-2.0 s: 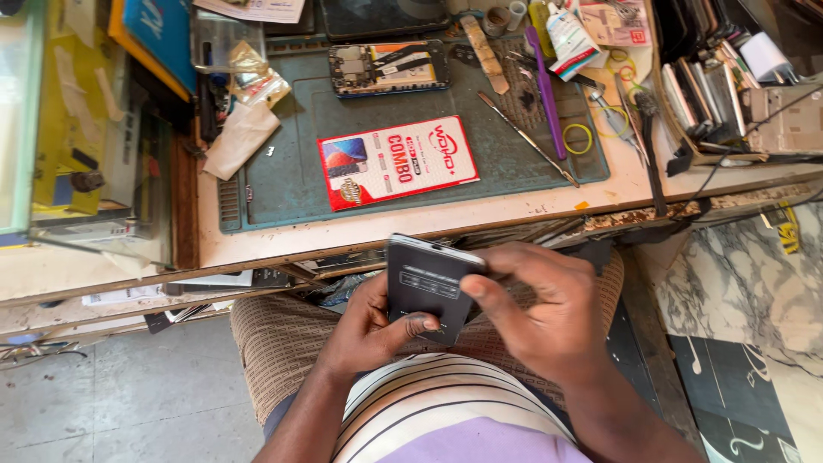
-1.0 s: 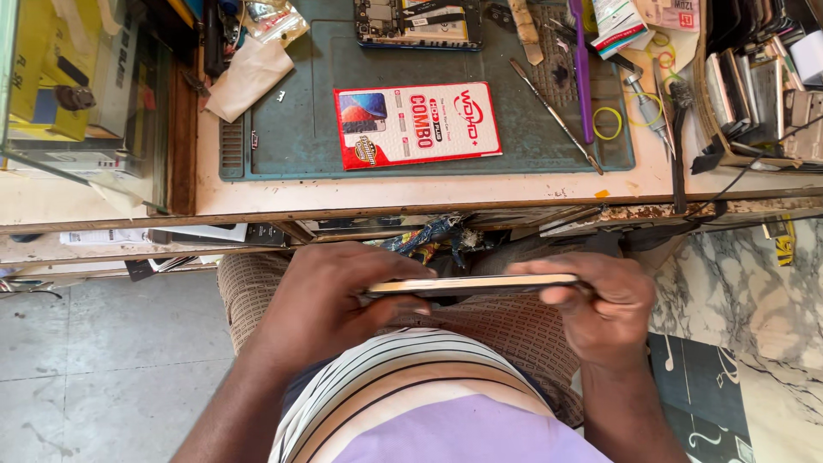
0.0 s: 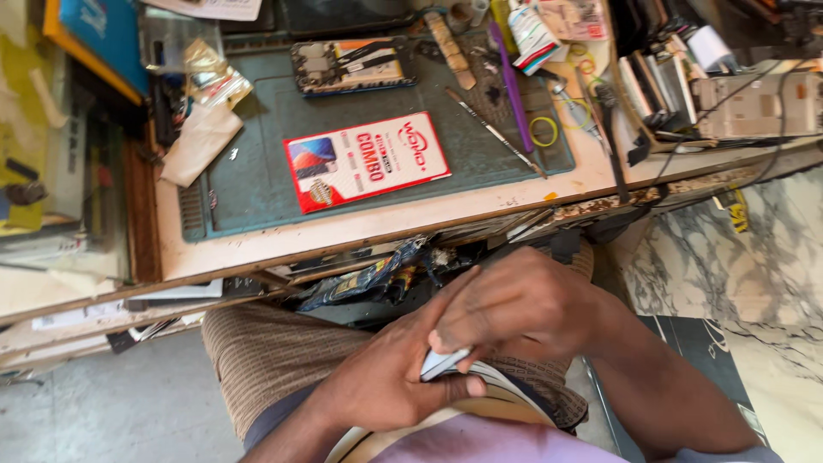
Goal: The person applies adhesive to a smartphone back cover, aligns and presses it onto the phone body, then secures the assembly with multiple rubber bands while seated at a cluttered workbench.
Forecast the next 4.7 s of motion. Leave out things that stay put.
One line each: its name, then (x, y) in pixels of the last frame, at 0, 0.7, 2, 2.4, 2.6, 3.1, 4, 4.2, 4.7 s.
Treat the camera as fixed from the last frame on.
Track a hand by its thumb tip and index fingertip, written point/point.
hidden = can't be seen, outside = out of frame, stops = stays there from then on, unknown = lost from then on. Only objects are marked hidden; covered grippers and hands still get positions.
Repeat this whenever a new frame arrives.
white smartphone with black printed screen film: (444, 360) (423, 295) (430, 304) (413, 286) (397, 301) (454, 323) (446, 300) (466, 323) (448, 288)
yellow-green rubber band: (543, 131) (532, 132) (458, 236) (454, 287) (501, 277) (478, 326) (492, 262) (508, 278) (447, 296)
left hand: (477, 397)/(468, 269) (439, 323)/(409, 236) (447, 348)/(445, 263) (432, 331)/(428, 253) (424, 331)/(432, 261) (435, 360)/(459, 272) (465, 360)/(474, 265) (454, 362)/(479, 272) (439, 325)/(436, 249)
right hand: (460, 363)/(440, 339) (539, 147)/(541, 140) (473, 258)/(447, 243) (491, 320)/(504, 305) (681, 256)/(625, 281) (507, 400)/(443, 264) (662, 230)/(556, 220) (645, 238)/(489, 212) (449, 379)/(449, 342)

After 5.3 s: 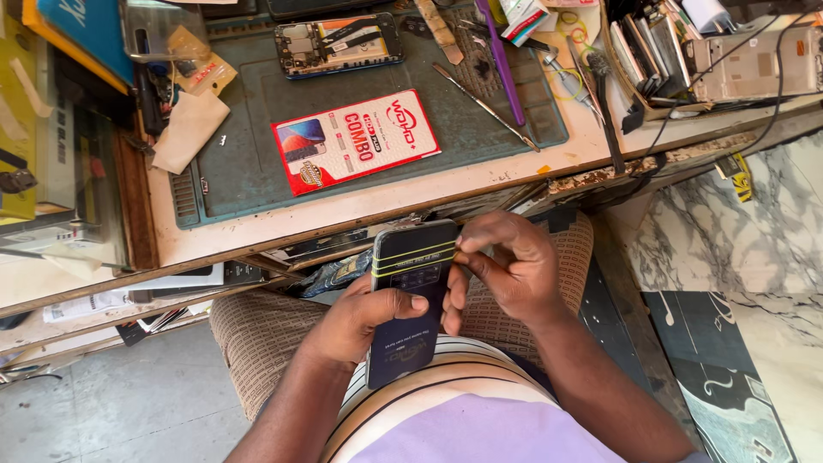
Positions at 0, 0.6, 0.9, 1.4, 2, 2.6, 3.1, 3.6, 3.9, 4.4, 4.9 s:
white smartphone with black printed screen film: (409, 304) (418, 300) (440, 251) (439, 251) (437, 252) (410, 291) (414, 305) (414, 308) (413, 307) (417, 301) (394, 272)
yellow-green rubber band: (415, 258) (425, 254) (437, 250) (439, 253) (436, 253) (427, 246) (420, 254) (419, 254) (418, 251) (416, 245) (371, 228)
left hand: (417, 305)/(457, 269) (439, 301)/(457, 243) (447, 288)/(417, 199) (445, 290)/(403, 199) (445, 285)/(407, 203) (445, 289)/(457, 242) (420, 297)/(462, 279) (419, 298)/(462, 287) (415, 297)/(458, 282) (414, 289)/(462, 263) (397, 279)/(417, 174)
right hand: (464, 258)/(470, 249) (483, 240)/(483, 214) (471, 264)/(468, 231) (471, 256)/(469, 239) (463, 263)/(459, 233) (468, 242)/(464, 194) (466, 241)/(460, 218) (467, 250)/(459, 219) (466, 247)/(460, 217) (468, 260)/(469, 252) (481, 266)/(452, 241)

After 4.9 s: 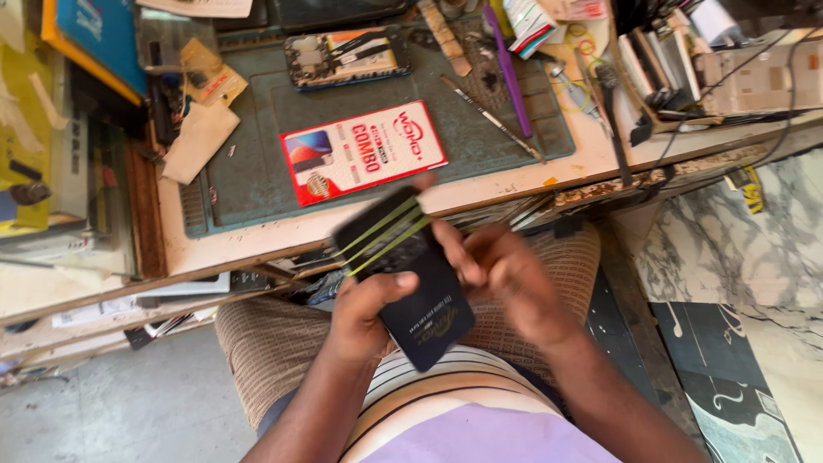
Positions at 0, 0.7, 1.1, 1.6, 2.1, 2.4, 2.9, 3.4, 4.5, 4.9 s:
white smartphone with black printed screen film: (404, 278) (461, 281) (497, 297) (449, 316) (414, 299) (412, 299) (428, 326) (416, 258) (401, 271) (411, 268)
yellow-green rubber band: (382, 234) (391, 259) (398, 286) (407, 321) (416, 355) (418, 351) (423, 386) hidden (394, 346) hidden
yellow-green rubber band: hidden hidden hidden hidden hidden (506, 164) (470, 227) (413, 323) (472, 335) (488, 325)
left hand: (408, 286)/(429, 181) (446, 381)/(395, 184) (475, 394)/(504, 230) (492, 376)/(472, 281) (436, 284)/(454, 261) (425, 278)/(454, 269) (427, 318)/(474, 285) (434, 276)/(419, 232) (421, 279)/(417, 239) (429, 289)/(422, 249)
right hand: (490, 274)/(460, 248) (528, 300)/(503, 278) (527, 303)/(499, 276) (490, 310)/(482, 299) (584, 92)/(593, 83) (530, 169)/(527, 161) (483, 219)/(473, 202) (449, 411)/(421, 366) (598, 461)/(543, 415) (636, 450)/(574, 403)

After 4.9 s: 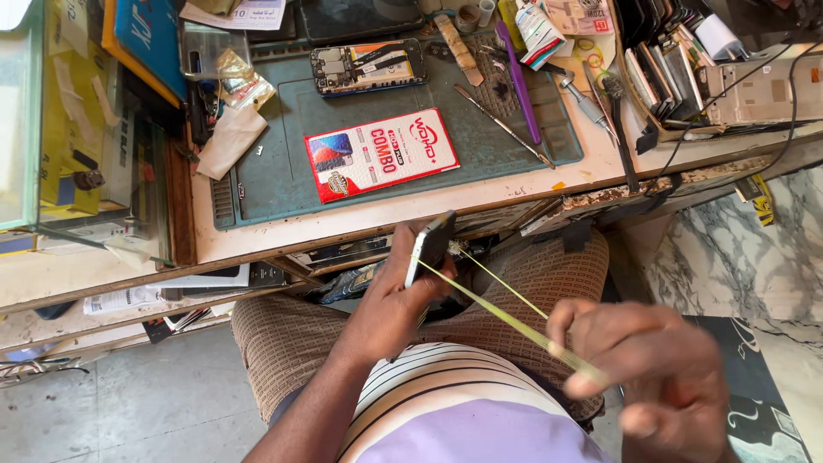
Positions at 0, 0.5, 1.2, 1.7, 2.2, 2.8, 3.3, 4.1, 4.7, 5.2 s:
white smartphone with black printed screen film: (428, 257) (419, 257) (464, 293) (432, 296) (429, 306) (430, 306) (434, 301) (465, 296) (433, 302) (434, 303)
yellow-green rubber band: hidden hidden hidden (406, 349) (417, 360) (416, 359) (419, 354) (412, 352) (407, 350) (422, 355)
yellow-green rubber band: (502, 306) (490, 252) (442, 303) (451, 284) (434, 278) (448, 283) (481, 271) (484, 295) (448, 273) (442, 265)
left hand: (445, 277)/(440, 241) (448, 292)/(438, 233) (445, 320)/(448, 266) (448, 296)/(466, 275) (431, 302)/(465, 282) (437, 306)/(465, 280) (444, 308)/(474, 274) (449, 323)/(456, 261) (442, 306)/(464, 264) (441, 292)/(473, 277)
right hand: (640, 422)/(582, 381) (743, 260)/(613, 194) (470, 429)/(438, 335) (476, 317)/(472, 295) (478, 284)/(472, 264) (491, 298)/(497, 292) (538, 263)/(556, 269) (483, 336)/(477, 316) (480, 270)/(495, 256) (487, 253)/(493, 242)

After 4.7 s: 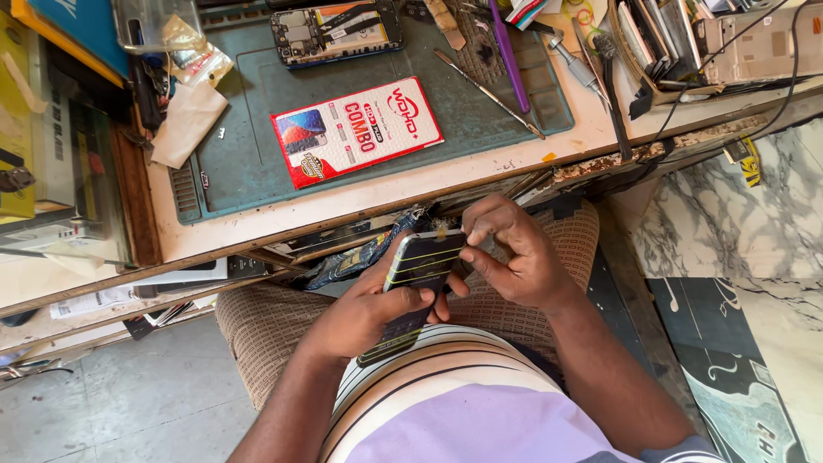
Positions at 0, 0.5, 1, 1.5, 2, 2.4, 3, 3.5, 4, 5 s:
yellow-green rubber band: (390, 346) (406, 349) (416, 355) (416, 358) (417, 360) (416, 362) (415, 359) (417, 360) (412, 363) (411, 365)
left hand: (423, 297)/(445, 251) (422, 283)/(456, 263) (377, 241)/(461, 252) (375, 236)/(465, 251) (379, 242)/(459, 261) (378, 259)/(458, 269) (370, 254)/(459, 257) (373, 245)/(460, 247) (376, 241)/(460, 257) (370, 248)/(452, 258)
right hand: (463, 255)/(477, 240) (469, 237)/(474, 225) (458, 248)/(446, 216) (462, 238)/(448, 224) (468, 252)/(452, 224) (462, 277)/(447, 226) (463, 251)/(447, 226) (462, 242)/(449, 228) (464, 253)/(450, 232) (460, 261)/(446, 232)

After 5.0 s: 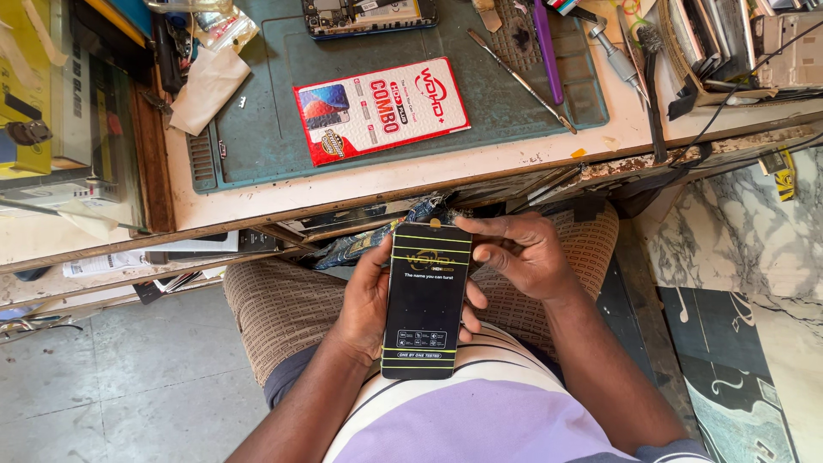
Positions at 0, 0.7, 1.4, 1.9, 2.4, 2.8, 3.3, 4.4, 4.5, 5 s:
white smartphone with black printed screen film: (426, 301) (425, 302) (431, 305) (450, 279) (330, 122) (313, 107) (315, 115) (322, 115) stops
yellow-green rubber band: (419, 358) (418, 358) (423, 361) (443, 332) (404, 246) (372, 172) stops
yellow-green rubber band: (431, 248) (429, 248) (437, 254) (459, 241) (309, 101) (291, 74) (293, 84) (299, 82) stops
left hand: (385, 236)/(469, 252) (387, 242)/(470, 256) (395, 249)/(475, 262) (436, 310)/(479, 288) (391, 174)/(379, 111) (367, 149)/(352, 76) (366, 152)/(355, 88) (370, 151)/(357, 87) (369, 151)/(358, 88) (370, 151)/(361, 92)
right hand: (476, 255)/(464, 224) (471, 257)/(461, 224) (481, 249)/(471, 228) (517, 221)/(500, 205) outside outside outside outside outside outside

